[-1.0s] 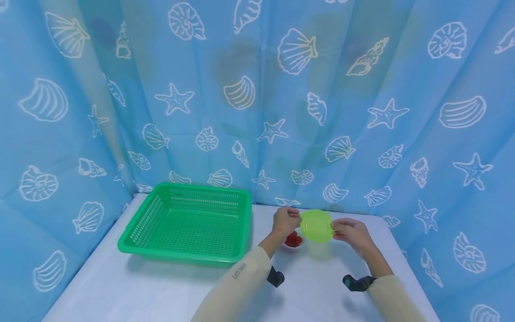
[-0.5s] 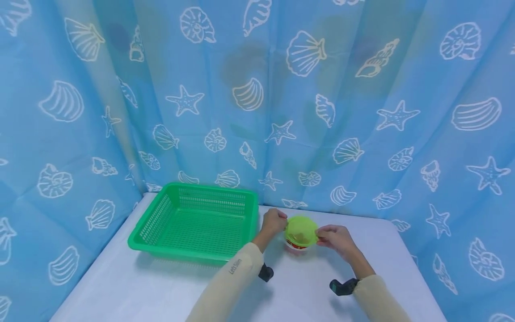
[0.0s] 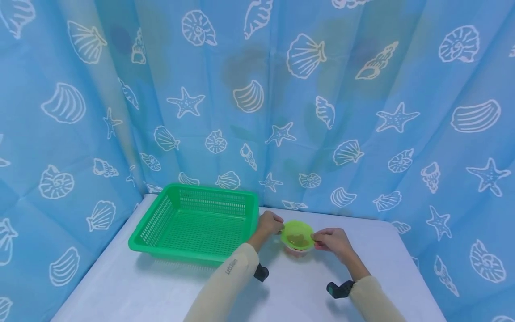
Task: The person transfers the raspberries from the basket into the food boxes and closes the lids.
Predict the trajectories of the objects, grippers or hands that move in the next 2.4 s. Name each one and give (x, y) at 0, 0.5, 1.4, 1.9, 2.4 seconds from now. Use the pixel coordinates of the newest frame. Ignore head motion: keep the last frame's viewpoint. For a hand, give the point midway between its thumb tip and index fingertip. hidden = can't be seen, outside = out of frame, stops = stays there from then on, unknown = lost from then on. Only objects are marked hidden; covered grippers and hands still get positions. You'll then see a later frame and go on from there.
yellow-green plastic lid: (298, 236) (299, 237) (309, 235) stops
small food box with raspberries: (296, 249) (296, 249) (307, 247) stops
left hand: (286, 222) (285, 223) (297, 226) (295, 228) (295, 222)

